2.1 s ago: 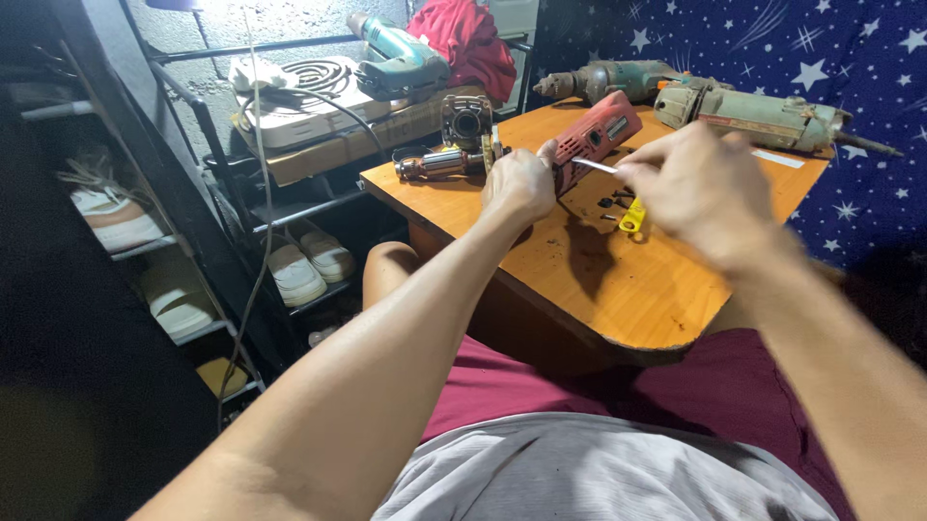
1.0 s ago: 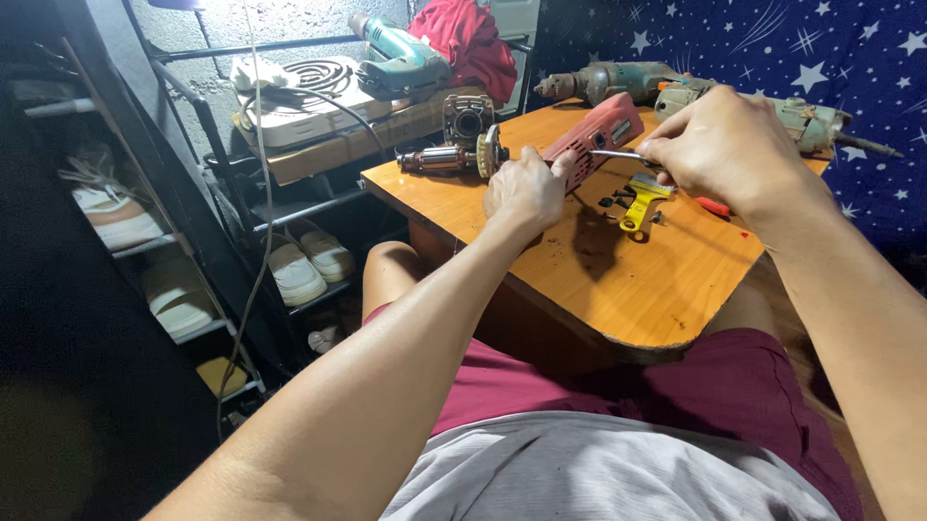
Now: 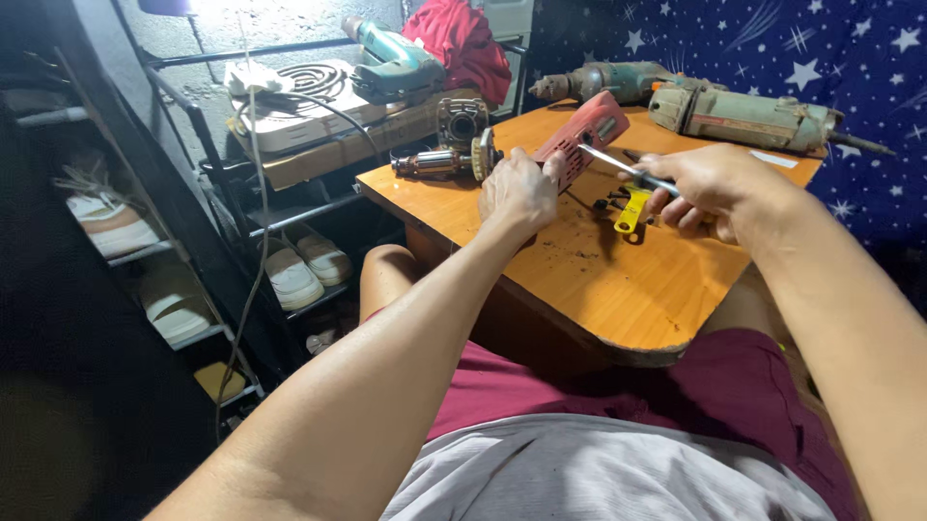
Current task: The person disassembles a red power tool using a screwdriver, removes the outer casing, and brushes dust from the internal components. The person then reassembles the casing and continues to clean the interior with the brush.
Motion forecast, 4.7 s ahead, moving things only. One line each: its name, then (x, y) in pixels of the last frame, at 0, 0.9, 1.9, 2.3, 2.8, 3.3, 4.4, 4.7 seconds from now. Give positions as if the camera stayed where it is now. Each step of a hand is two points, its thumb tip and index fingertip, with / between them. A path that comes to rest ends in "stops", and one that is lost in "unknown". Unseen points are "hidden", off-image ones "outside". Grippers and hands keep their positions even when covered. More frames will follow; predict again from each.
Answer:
red power tool body: (585, 135) (585, 129) (569, 128) (568, 128) (548, 130) (565, 129) (609, 86) (618, 81)
red vented end casing: (563, 161) (574, 155) (574, 153) (571, 156) (571, 162) (586, 176) (592, 139) (600, 138)
black and yellow screwdriver: (647, 178) (639, 221) (639, 221) (639, 221) (639, 221) (639, 221) hidden hidden
left hand: (560, 154)/(523, 166) (560, 144)/(541, 185) (556, 138)/(543, 183) (561, 135)/(537, 180) (552, 151)/(547, 170) (562, 149)/(546, 184) (572, 146)/(574, 145) (564, 131)/(583, 138)
right hand: (654, 157)/(647, 194) (576, 184)/(590, 150) (580, 175)/(582, 139) (580, 184)/(586, 165) (590, 178)/(568, 166) (576, 129)/(565, 165) (583, 145)/(598, 161) (577, 148)/(593, 144)

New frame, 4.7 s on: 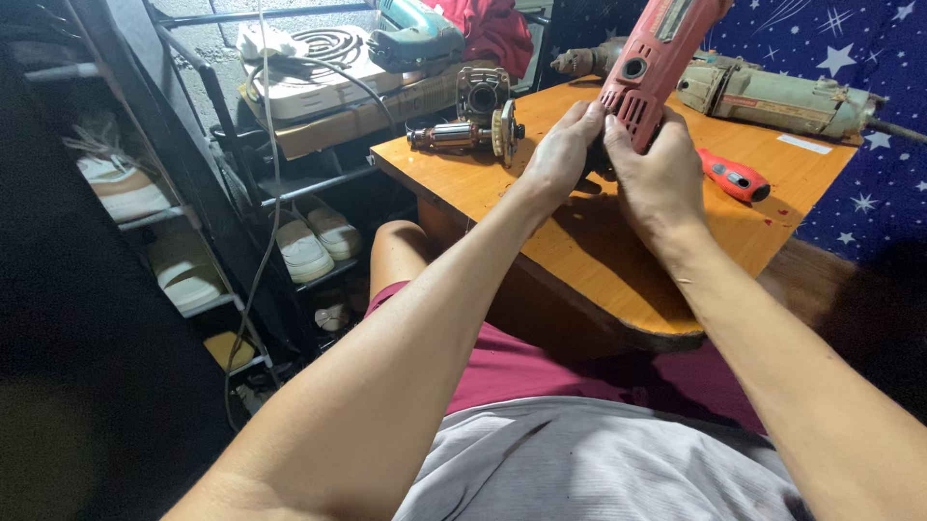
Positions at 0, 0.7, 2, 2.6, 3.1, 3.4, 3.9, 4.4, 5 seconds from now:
red power tool body: (655, 52) (673, 36) (643, 33) (598, 78) (594, 84) (594, 83) (574, 95) (592, 103) (572, 105)
red vented end casing: (630, 114) (642, 111) (653, 109) (633, 133) (629, 141) (627, 140) (646, 137) (671, 146) (670, 132)
left hand: (592, 106)/(610, 114) (629, 56)/(652, 89) (626, 57)/(631, 97) (575, 100)/(601, 130) (577, 103)/(581, 139) (581, 103)/(576, 140) (549, 106)/(586, 129) (576, 99)/(599, 145) (561, 111)/(588, 139)
right hand: (608, 123)/(623, 120) (597, 125)/(671, 98) (620, 108)/(656, 100) (620, 121)/(611, 132) (633, 120)/(617, 119) (642, 121)/(615, 122) (680, 102)/(638, 131) (704, 103)/(653, 114) (676, 134)/(654, 119)

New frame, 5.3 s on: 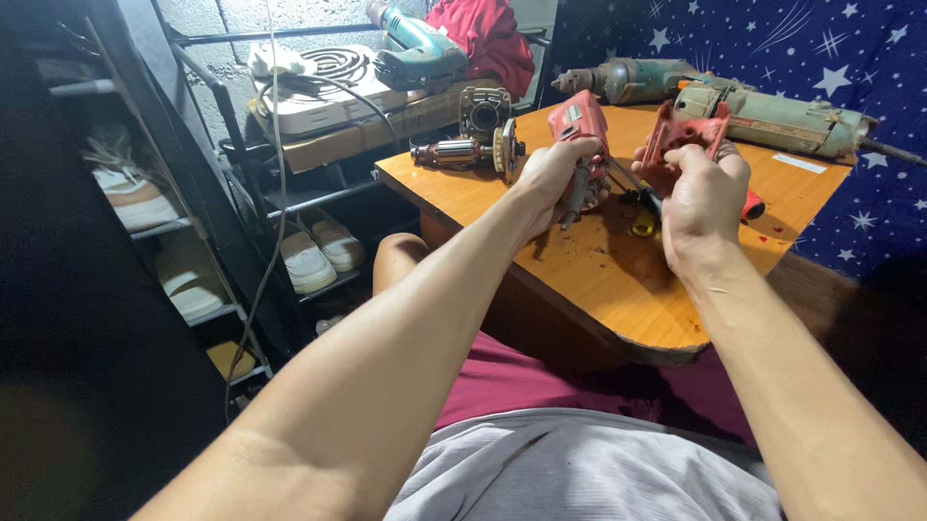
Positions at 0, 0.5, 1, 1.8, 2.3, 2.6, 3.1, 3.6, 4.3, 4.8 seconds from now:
red vented end casing: (684, 142) (674, 140) (664, 137) (590, 145) (583, 146) (584, 143) (590, 159) (595, 154) stops
black and yellow screwdriver: (643, 197) (643, 197) (643, 197) (643, 197) (657, 174) (666, 161) (672, 153) (671, 170) (675, 174) (664, 174)
yellow paintbrush: (645, 223) (645, 223) (645, 223) (645, 223) (645, 223) (645, 223) (645, 223) (645, 223) (645, 223) (686, 175)
left hand: (595, 136)/(600, 152) (581, 141)/(554, 162) (555, 155)/(550, 171) (599, 172)/(569, 120) (591, 180)/(564, 128) (605, 168)/(578, 148) (598, 164)/(564, 142) (596, 155)/(563, 139) (595, 160)/(563, 141) (594, 159)/(570, 141)
right hand: (674, 151)/(668, 135) (670, 144)/(656, 143) (653, 134)/(645, 141) (651, 140)/(658, 147) (674, 195)/(692, 203) (686, 157)/(699, 167) (661, 187)/(682, 193) (682, 199)/(689, 202) (681, 184)/(686, 190) (666, 202)/(675, 205)

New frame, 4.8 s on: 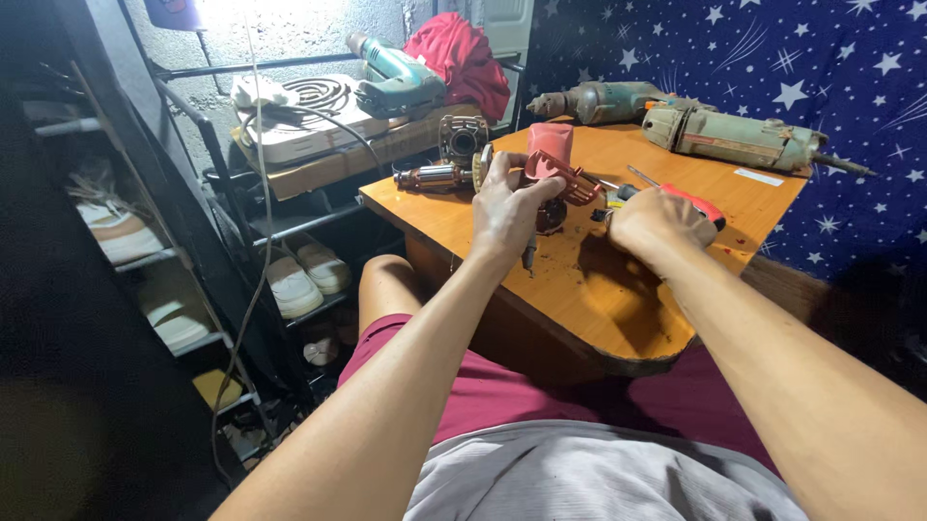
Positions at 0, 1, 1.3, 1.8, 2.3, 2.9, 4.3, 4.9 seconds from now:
red vented end casing: (563, 179) (537, 173) (538, 173) (534, 165) (545, 167) (535, 157) (547, 173) (540, 181)
yellow paintbrush: (616, 211) (621, 204) (607, 174) (554, 186) (567, 194) (571, 197) (556, 190) (548, 215)
left hand: (556, 183)/(534, 166) (523, 167)/(513, 156) (533, 174)/(516, 140) (544, 185)/(520, 137) (534, 171)/(529, 132) (516, 154)/(522, 125) (515, 157)/(546, 146) (526, 171)/(534, 129)
right hand: (629, 218)/(639, 221) (682, 165)/(670, 161) (687, 147)/(658, 136) (630, 159)/(610, 147) (657, 143)/(634, 144) (657, 139)/(623, 149) (630, 142)/(604, 152) (628, 149)/(607, 165)

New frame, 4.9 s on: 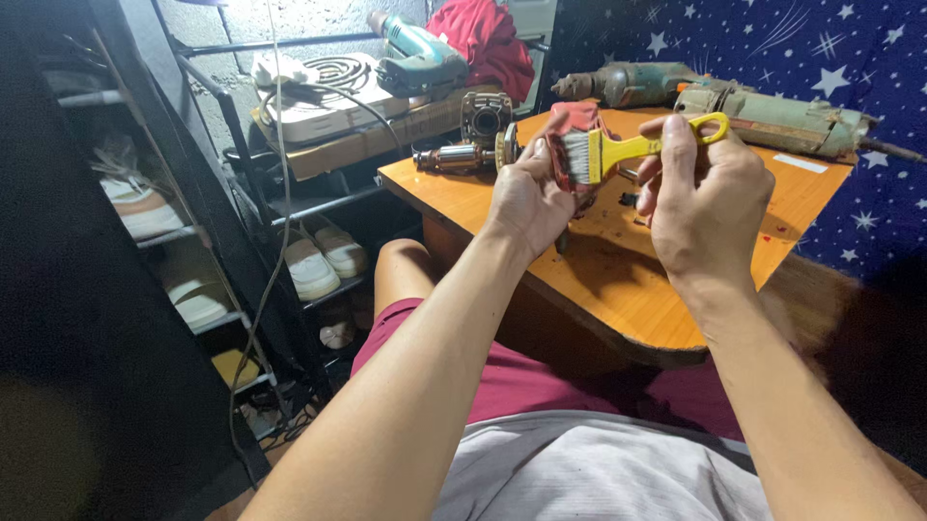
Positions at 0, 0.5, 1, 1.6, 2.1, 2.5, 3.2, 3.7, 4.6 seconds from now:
red vented end casing: (568, 161) (583, 144) (558, 155) (572, 155) (566, 167) (562, 173) (561, 168) (557, 176) (572, 167)
yellow paintbrush: (632, 148) (687, 89) (610, 144) (677, 110) (640, 90) (610, 120) (614, 89) (604, 115) (623, 103)
left hand: (553, 149)/(563, 106) (547, 142)/(559, 133) (559, 176)/(529, 118) (582, 162)/(543, 135) (586, 178)/(541, 165) (585, 183)/(538, 168) (590, 182)/(542, 166) (593, 182)/(544, 165) (596, 184)/(552, 165)
right hand: (669, 123)/(644, 141) (728, 82)/(699, 86) (636, 128)/(613, 133) (730, 88)/(699, 98) (690, 51)/(667, 76) (643, 64)/(627, 95) (636, 36)/(622, 65) (639, 53)/(620, 86) (658, 66)/(640, 85)

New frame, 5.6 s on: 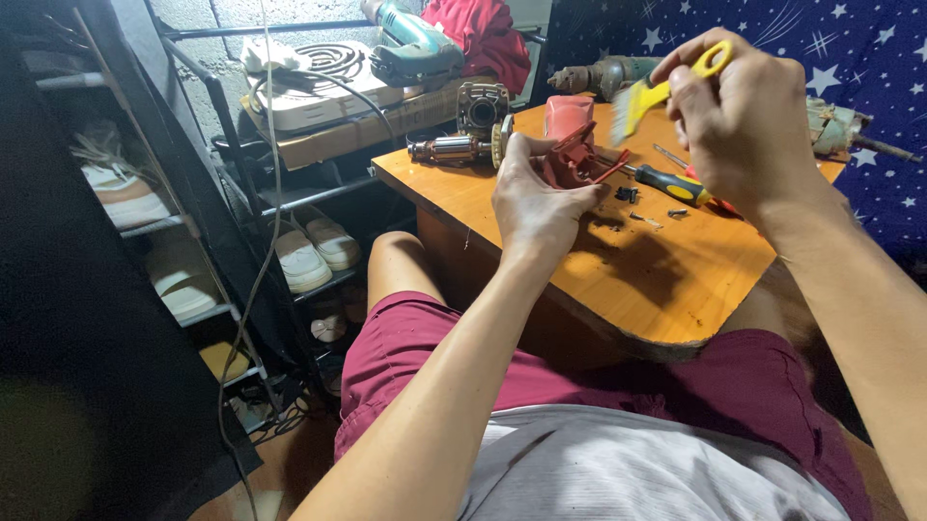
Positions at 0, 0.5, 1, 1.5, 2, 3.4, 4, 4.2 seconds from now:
red vented end casing: (579, 162) (575, 164) (568, 157) (551, 157) (560, 154) (552, 151) (555, 153) (559, 158)
yellow paintbrush: (660, 93) (646, 103) (641, 86) (619, 99) (614, 91) (621, 102) stops
left hand: (605, 186)/(558, 157) (604, 182)/(553, 160) (593, 175)/(543, 155) (584, 165)/(536, 138) (586, 164)/(539, 144) (563, 178)/(539, 120) (570, 185)/(549, 128) (571, 180)/(552, 123)
right hand: (683, 68)/(660, 89) (670, 50)/(653, 79) (671, 23)/(651, 62) (659, 41)/(635, 77) (634, 60)/(613, 77) (650, 85)/(634, 100) (629, 99)/(623, 110) (636, 91)/(631, 102)

